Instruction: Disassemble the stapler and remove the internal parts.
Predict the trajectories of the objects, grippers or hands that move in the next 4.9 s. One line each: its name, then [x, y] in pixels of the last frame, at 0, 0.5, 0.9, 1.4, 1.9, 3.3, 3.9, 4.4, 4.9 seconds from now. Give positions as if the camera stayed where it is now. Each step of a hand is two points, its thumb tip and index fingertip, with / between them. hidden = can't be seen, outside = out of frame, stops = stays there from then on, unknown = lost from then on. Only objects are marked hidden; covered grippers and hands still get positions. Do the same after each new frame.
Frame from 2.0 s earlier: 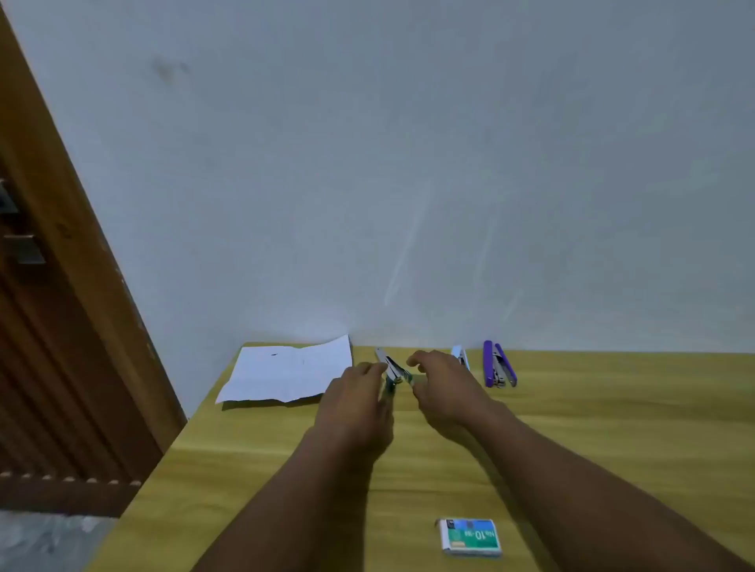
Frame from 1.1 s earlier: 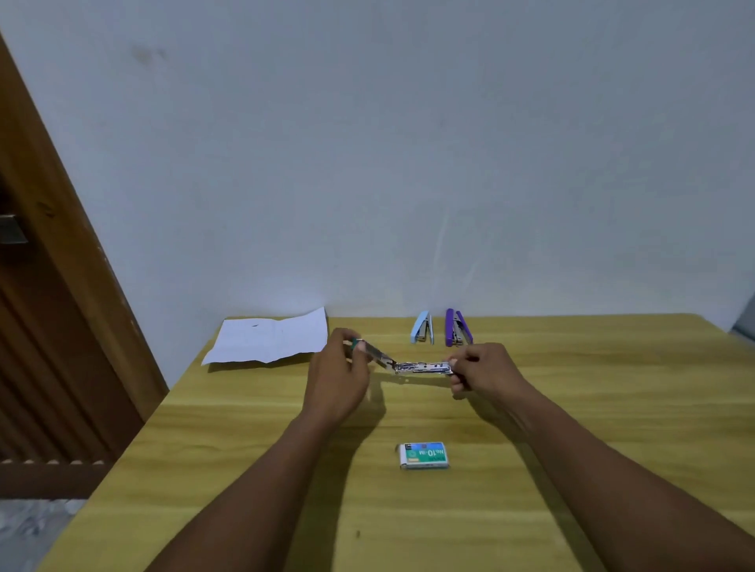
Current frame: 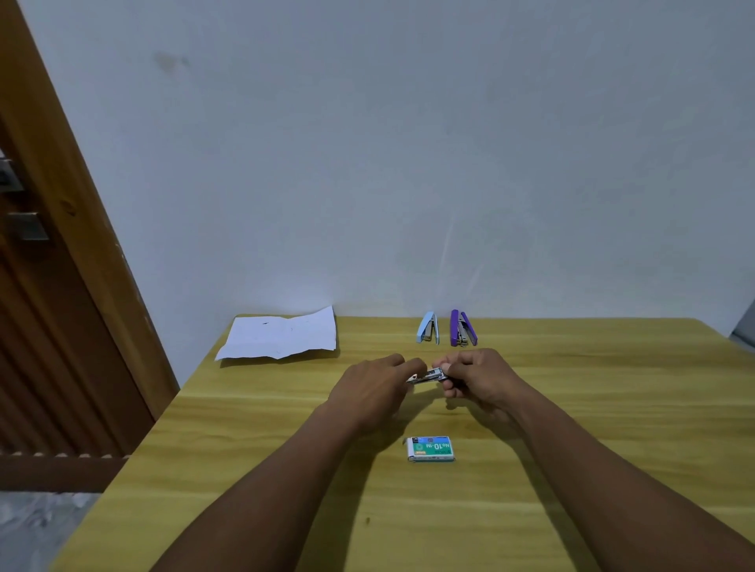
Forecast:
green and silver stapler: [422, 377] [411, 374] [409, 372] [414, 367] [409, 365] [384, 369] [381, 397] [389, 403] [390, 403]
left hand: [411, 379]/[425, 363] [398, 369]/[398, 355] [397, 378]/[395, 375] [402, 371]/[398, 368] [402, 368]/[398, 363] [372, 373]/[366, 370] [374, 402]/[369, 394] [374, 397]/[370, 377] [420, 459]/[416, 433]
right hand: [444, 370]/[434, 370] [446, 364]/[436, 365] [440, 365]/[430, 358] [440, 359]/[430, 351] [425, 364]/[424, 348] [412, 375]/[404, 386] [407, 381]/[396, 384] [437, 442]/[429, 423] [430, 458]/[425, 436]

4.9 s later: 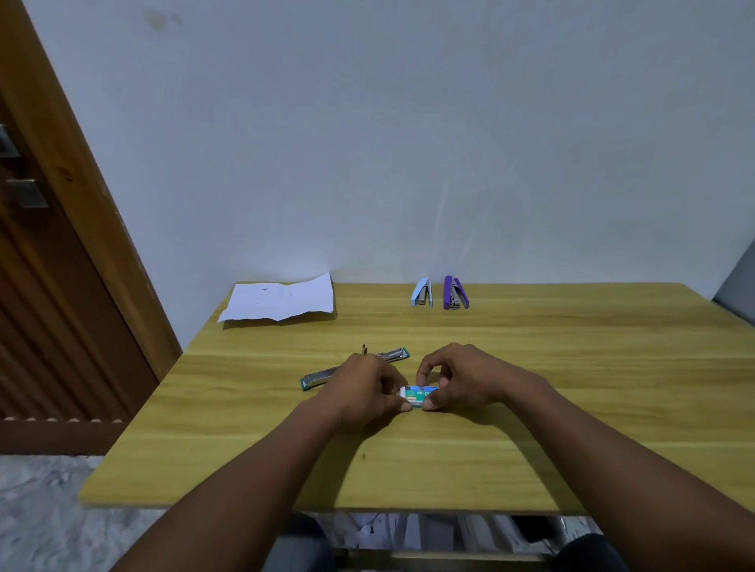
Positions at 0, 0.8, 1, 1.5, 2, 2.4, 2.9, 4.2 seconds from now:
green and silver stapler: [354, 364] [354, 364] [354, 364] [354, 364] [354, 364] [354, 364] [354, 364] [333, 337]
left hand: [412, 406]/[409, 384] [385, 404]/[386, 389] [384, 404]/[384, 390] [382, 405]/[381, 390] [384, 406]/[384, 389] [385, 404]/[383, 387] [385, 405]/[383, 388] [359, 361]/[364, 355]
right hand: [421, 404]/[417, 386] [406, 388]/[397, 384] [397, 397]/[390, 390] [394, 400]/[386, 390] [394, 393]/[397, 391] [396, 365]/[398, 369] [402, 363]/[398, 358] [373, 366]/[374, 357]

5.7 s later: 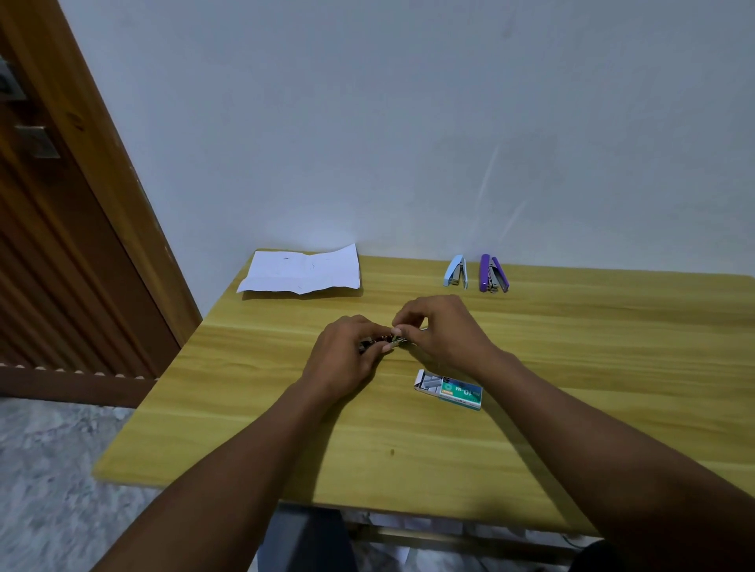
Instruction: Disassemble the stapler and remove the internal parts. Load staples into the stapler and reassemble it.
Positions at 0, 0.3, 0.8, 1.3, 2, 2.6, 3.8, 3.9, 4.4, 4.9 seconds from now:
green and silver stapler: [389, 342] [398, 340] [403, 339] [421, 315] [427, 287] [440, 321] [477, 316] [470, 309] [452, 320] [445, 312]
white folded paper: [301, 271] [301, 271] [301, 271] [301, 271] [301, 271] [369, 265] [400, 267] [408, 247] [382, 232] [403, 244]
left hand: [390, 342]/[396, 327] [389, 342]/[395, 332] [390, 349]/[378, 336] [408, 330]/[395, 329] [340, 306]/[331, 271] [317, 276]/[315, 283] [381, 265]/[367, 250] [390, 267]/[372, 255] [393, 271]/[382, 259] [392, 264]/[388, 264]
right hand: [393, 328]/[393, 328] [416, 326]/[411, 334] [417, 337]/[423, 330] [431, 296]/[427, 300] [444, 269]/[442, 275] [417, 274]/[420, 290] [439, 279]/[453, 283] [442, 268]/[451, 272] [429, 288]/[423, 302] [412, 286]/[413, 294]

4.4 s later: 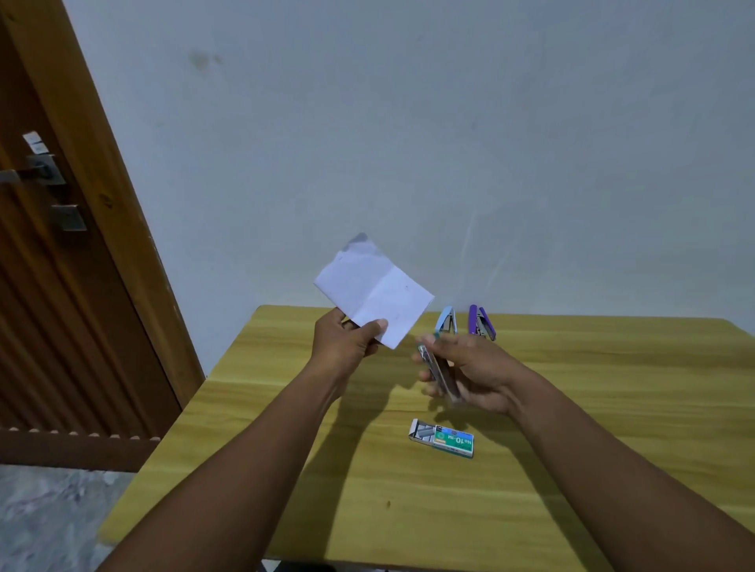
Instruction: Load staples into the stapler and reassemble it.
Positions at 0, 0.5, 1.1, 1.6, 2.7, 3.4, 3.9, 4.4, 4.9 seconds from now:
green and silver stapler: [440, 370] [430, 364] [443, 341] [390, 322] [396, 331] stops
light blue stapler: [446, 320] [446, 320] [446, 320] [446, 320] [426, 336] [441, 332] [451, 339] [449, 342] [418, 336]
white folded paper: [374, 291] [393, 302] [336, 353] [324, 343] stops
left hand: [385, 326]/[375, 315] [384, 320]/[380, 320] [339, 361]/[310, 317] [342, 360]/[345, 345] [422, 350]/[417, 343] [436, 337]/[438, 313] [440, 343]/[464, 323] [439, 347]/[441, 342] [430, 337]/[431, 345]
right hand: [418, 341]/[414, 354] [401, 340]/[404, 346] [443, 353]/[458, 358] [388, 324]/[411, 321] [440, 328]/[430, 333] [466, 322]/[452, 318] [472, 325]/[457, 323] [467, 331]/[453, 332] [451, 328]/[441, 327]

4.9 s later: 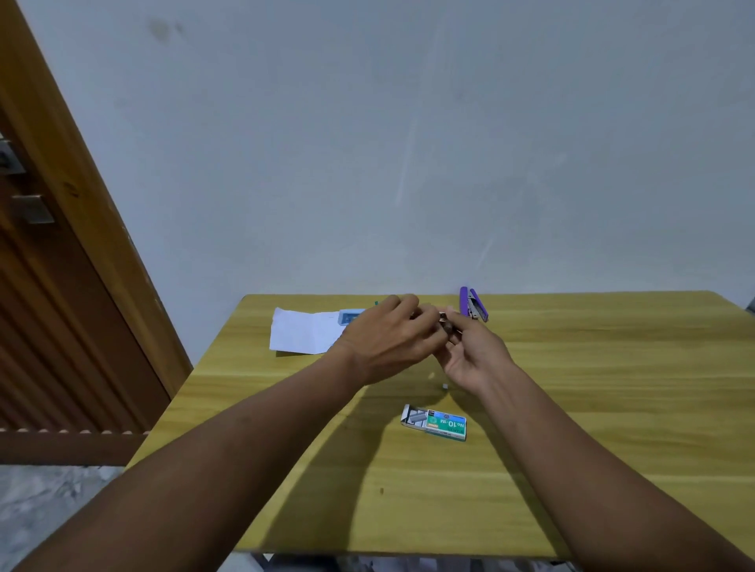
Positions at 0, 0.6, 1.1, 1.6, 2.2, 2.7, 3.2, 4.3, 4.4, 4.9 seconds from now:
light blue stapler: [407, 321] [440, 313] [419, 370] [378, 377] [364, 377] [376, 383] [378, 390] [372, 397] stops
left hand: [418, 322]/[420, 330] [418, 320]/[426, 313] [440, 350]/[442, 356] [393, 359]/[392, 360] [359, 370]/[355, 375] [370, 387]/[369, 385] [378, 398]/[377, 386] [370, 399]/[371, 390] stops
right hand: [441, 311]/[430, 310] [451, 303]/[443, 307] [495, 293]/[453, 299] [451, 322]/[441, 327] [420, 403]/[410, 405] [413, 422]/[414, 413] [407, 403]/[412, 408] [386, 398]/[387, 392] stops

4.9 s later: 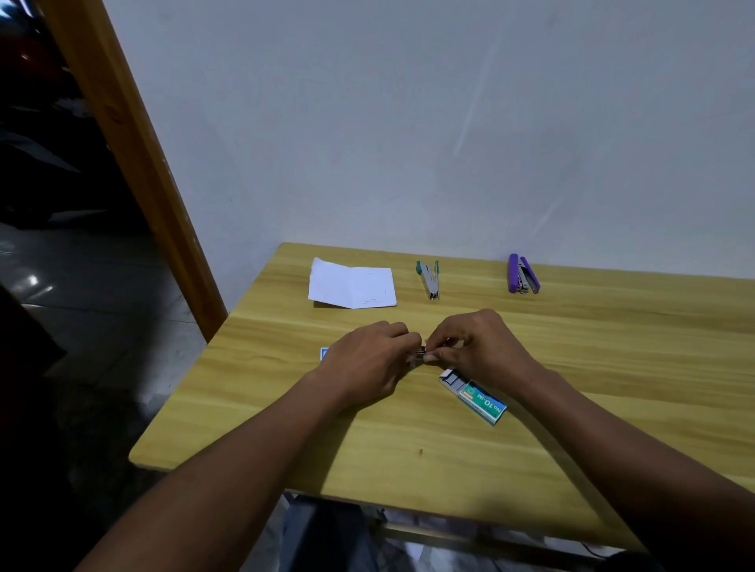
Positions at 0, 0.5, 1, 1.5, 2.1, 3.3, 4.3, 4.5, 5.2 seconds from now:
light blue stapler: [415, 356] [415, 355] [418, 354] [415, 356] [416, 339] [426, 305] [519, 288] [505, 300] [481, 290]
white folded paper: [352, 285] [352, 285] [352, 285] [352, 285] [352, 285] [352, 285] [355, 281] [393, 288] [428, 307]
left hand: [412, 361]/[416, 347] [413, 360]/[415, 347] [415, 358]/[415, 346] [414, 361]/[417, 345] [410, 345]/[417, 331] [413, 287]/[420, 289] [337, 284]/[329, 284] [370, 277]/[362, 263] [412, 277]/[422, 290]
right hand: [426, 358]/[426, 350] [423, 360]/[422, 353] [430, 346]/[427, 348] [425, 355]/[422, 350] [428, 324]/[426, 329] [450, 293]/[458, 282] [531, 254]/[512, 271] [488, 252]/[485, 276] [470, 297]/[462, 291]

